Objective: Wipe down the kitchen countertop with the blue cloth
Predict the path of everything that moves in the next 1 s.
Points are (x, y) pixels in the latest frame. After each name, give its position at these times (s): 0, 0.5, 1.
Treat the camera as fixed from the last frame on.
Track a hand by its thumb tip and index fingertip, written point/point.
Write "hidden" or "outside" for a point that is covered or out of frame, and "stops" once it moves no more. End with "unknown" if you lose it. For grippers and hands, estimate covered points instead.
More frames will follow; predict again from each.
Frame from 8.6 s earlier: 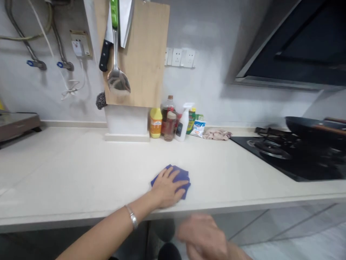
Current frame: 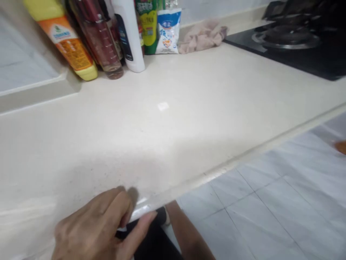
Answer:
left hand: (138, 209)/(121, 224) (144, 209)/(120, 221) (65, 232)/(68, 232)

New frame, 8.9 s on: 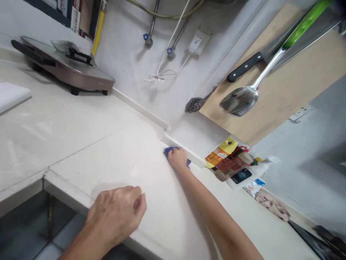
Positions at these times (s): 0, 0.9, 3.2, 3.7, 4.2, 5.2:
blue cloth: (175, 155) (151, 203) outside (265, 245) (187, 171) (183, 202)
left hand: (140, 195)/(133, 207) (136, 186)/(128, 197) unknown
right hand: (171, 150)/(173, 152) (145, 211)/(140, 188) outside (259, 228)/(260, 229) (184, 163)/(186, 163) (215, 197)/(209, 207)

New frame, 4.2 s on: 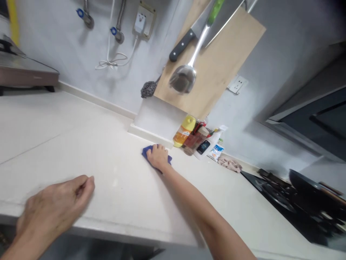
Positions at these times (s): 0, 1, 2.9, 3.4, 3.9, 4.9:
blue cloth: (155, 157) (140, 184) (117, 124) (120, 119) (70, 121) (107, 188)
right hand: (150, 150)/(154, 149) (169, 171)/(166, 181) unknown

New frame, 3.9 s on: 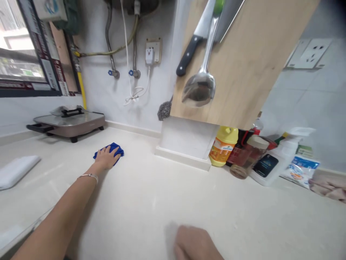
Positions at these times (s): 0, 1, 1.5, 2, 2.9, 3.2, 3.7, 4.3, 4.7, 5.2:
blue cloth: (110, 152) (129, 228) (46, 192) (38, 195) (167, 259) (142, 243) (122, 172) (130, 150) (141, 162) (215, 235)
left hand: (120, 154)/(118, 148) outside/(142, 219) (61, 197)/(64, 181) (59, 197)/(54, 182) outside/(181, 243) outside/(159, 235) (132, 177)/(130, 166) (141, 152)/(136, 146) (152, 169)/(148, 159) outside/(229, 230)

